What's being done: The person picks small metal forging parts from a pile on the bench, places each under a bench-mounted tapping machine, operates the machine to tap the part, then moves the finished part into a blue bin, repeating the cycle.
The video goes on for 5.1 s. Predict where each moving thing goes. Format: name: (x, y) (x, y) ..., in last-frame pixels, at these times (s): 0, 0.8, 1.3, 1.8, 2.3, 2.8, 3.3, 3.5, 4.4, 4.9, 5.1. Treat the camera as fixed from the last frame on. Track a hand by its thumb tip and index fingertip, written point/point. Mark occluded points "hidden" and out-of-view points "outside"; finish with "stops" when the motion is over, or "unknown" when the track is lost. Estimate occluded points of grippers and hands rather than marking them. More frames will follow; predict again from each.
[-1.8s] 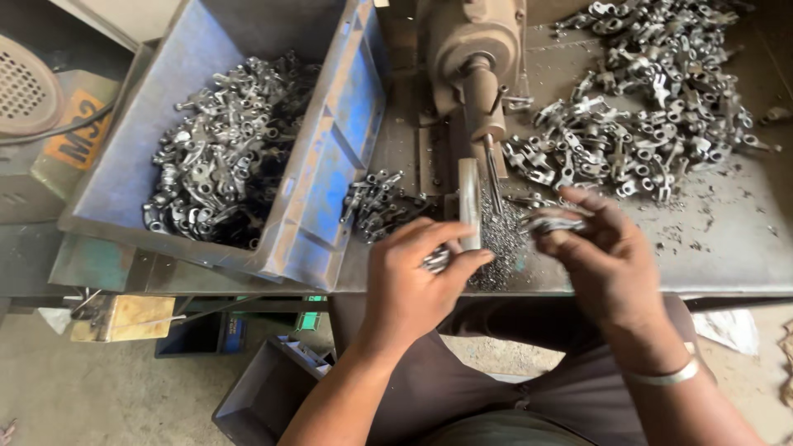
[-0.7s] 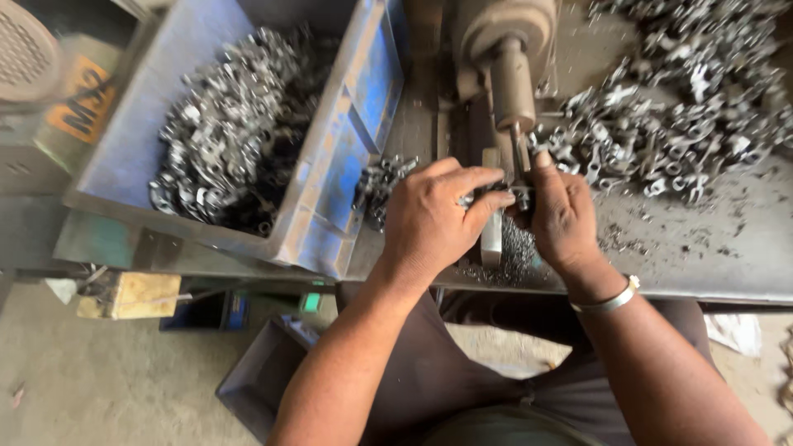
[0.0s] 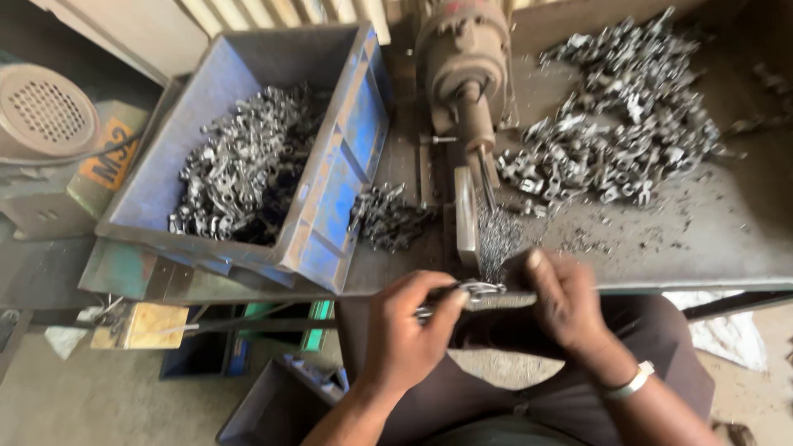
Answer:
small metal rocker arm: (477, 290) (291, 129) hidden hidden hidden hidden hidden hidden hidden hidden hidden
small metal lever piece: (428, 310) (252, 185) hidden hidden hidden hidden hidden hidden (484, 218) (462, 207) (462, 218)
small metal rocker arm: hidden (567, 231) (497, 225) (496, 211) (489, 203) (259, 163) hidden hidden hidden hidden hidden
small metal rocker arm: hidden hidden hidden hidden hidden (646, 197) (578, 260) (540, 275) (516, 223) (495, 212) (490, 222)
left hand: (458, 292)/(454, 287) (276, 155)/(259, 147) (493, 242)/(475, 221) (489, 222)/(475, 199) (482, 202)/(473, 190) (283, 175)/(257, 153) (547, 293)/(558, 255) (530, 299)/(515, 275) (496, 224)/(485, 212) (484, 209)/(475, 193) (482, 221)/(475, 206)
right hand: (528, 246)/(507, 266) (560, 228)/(560, 207) (523, 205)/(532, 199) (526, 176)/(511, 223) (505, 173)/(491, 217) (642, 198)/(645, 167) (584, 283)/(597, 223) (551, 277)/(546, 241) (544, 201)/(519, 222) (519, 180)/(492, 215) (509, 196)/(483, 226)

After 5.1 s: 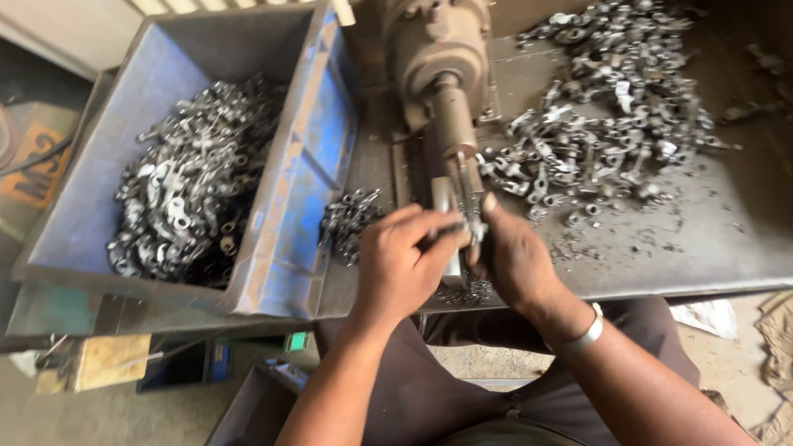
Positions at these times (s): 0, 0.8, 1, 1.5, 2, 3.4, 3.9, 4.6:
small metal lever piece: (444, 232) (444, 225) (444, 223) (444, 219) (421, 295) hidden (428, 226) (426, 253)
small metal rocker arm: hidden (469, 239) (482, 227) (477, 219) (477, 285) hidden hidden hidden
small metal rocker arm: hidden hidden hidden hidden hidden (486, 248) (479, 220) (491, 339)
left hand: (466, 234)/(458, 217) (462, 254)/(462, 223) (466, 235)/(455, 215) (463, 221)/(448, 204) (459, 291)/(451, 274) (469, 250)/(454, 233) (464, 224)/(448, 202) (494, 349)/(486, 324)
right hand: (494, 200)/(467, 233) (490, 249)/(494, 247) (486, 242)/(512, 219) (499, 186)/(472, 221) (535, 229)/(534, 238) (516, 219)/(497, 260) (504, 190)/(482, 232) (521, 282)/(530, 295)

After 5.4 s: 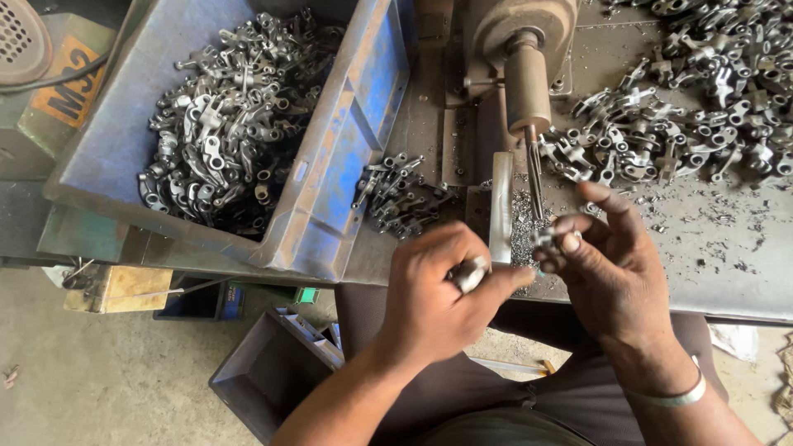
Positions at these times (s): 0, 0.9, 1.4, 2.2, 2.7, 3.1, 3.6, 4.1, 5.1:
small metal lever piece: (468, 275) (482, 186) (259, 237) hidden hidden hidden hidden hidden hidden
small metal rocker arm: (550, 242) (533, 184) (330, 190) hidden hidden hidden hidden hidden hidden
heap of metal forgings: (688, 105) (688, 105) (688, 105) (712, 118) (700, 150) (667, 160) (692, 172) (680, 186) (682, 160)
left hand: (524, 275)/(489, 274) (523, 184)/(508, 162) (331, 195)/(309, 169) (275, 183)/(267, 144) (276, 157)/(261, 127) (275, 188)/(267, 153) (269, 187)/(264, 147) (287, 165)/(276, 133) (532, 256)/(523, 226)
right hand: (575, 243)/(582, 196) (564, 149)/(537, 183) (633, 170)/(649, 166) (667, 81)/(662, 30) (672, 175)/(659, 106) (708, 14)/outside (684, 144)/(664, 83) (654, 180)/(651, 113) (568, 247)/(577, 202)

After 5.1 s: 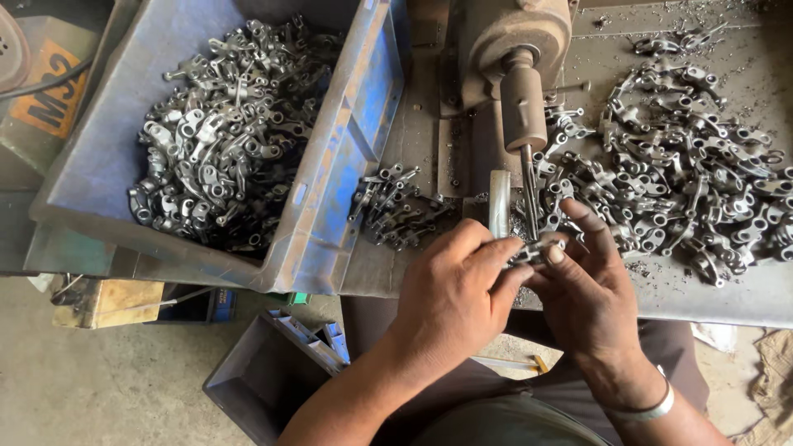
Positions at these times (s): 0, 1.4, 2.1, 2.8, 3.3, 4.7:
small metal lever piece: hidden hidden (457, 308) (466, 349) (487, 339) (398, 303)
small metal rocker arm: (538, 250) (509, 330) hidden hidden hidden hidden
small metal rocker arm: hidden hidden hidden (637, 234) (559, 340) (450, 269)
left hand: (526, 271)/(517, 242) (495, 342)/(508, 319) (475, 323)/(473, 286) (501, 345)/(505, 348) (539, 350)/(524, 324) (443, 293)/(421, 276)
right hand: (560, 257)/(568, 211) (526, 314)/(517, 342) (628, 219)/(637, 208) (626, 243)/(632, 213) (569, 352)/(601, 299) (574, 298)/(604, 272)

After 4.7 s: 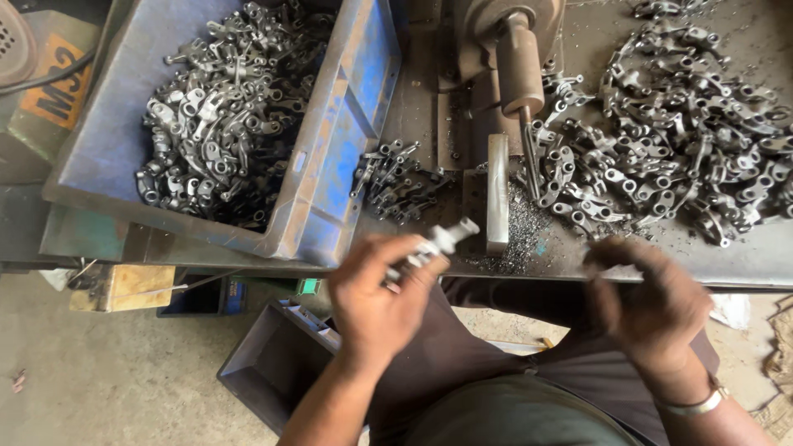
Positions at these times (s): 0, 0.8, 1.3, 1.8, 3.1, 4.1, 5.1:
small metal lever piece: (399, 270) (475, 270) (482, 222) (489, 195) (466, 289) hidden (488, 162)
small metal rocker arm: hidden (525, 276) (523, 213) (530, 197) hidden hidden hidden
small metal rocker arm: hidden hidden hidden hidden (589, 207) (532, 202) (528, 159)
left hand: (444, 260)/(421, 242) (521, 255)/(505, 261) (518, 230)/(505, 186) (521, 206)/(506, 179) (503, 274)/(504, 263) (519, 213)/(512, 190) (516, 154)/(507, 138)
right hand: (576, 264)/(605, 236) (535, 275)/(535, 271) (560, 189)/(549, 235) (565, 163)/(535, 216) (588, 230)/(597, 212) (560, 175)/(548, 160) (557, 126)/(525, 155)

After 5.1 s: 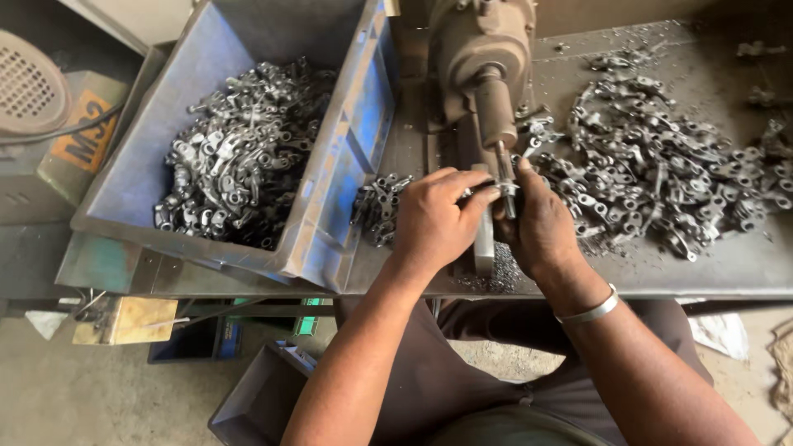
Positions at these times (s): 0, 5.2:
small metal rocker arm: (507, 190) (527, 168)
left hand: (495, 184)/(486, 171) (526, 182)/(520, 163)
right hand: (531, 162)/(505, 187) (529, 133)/(522, 135)

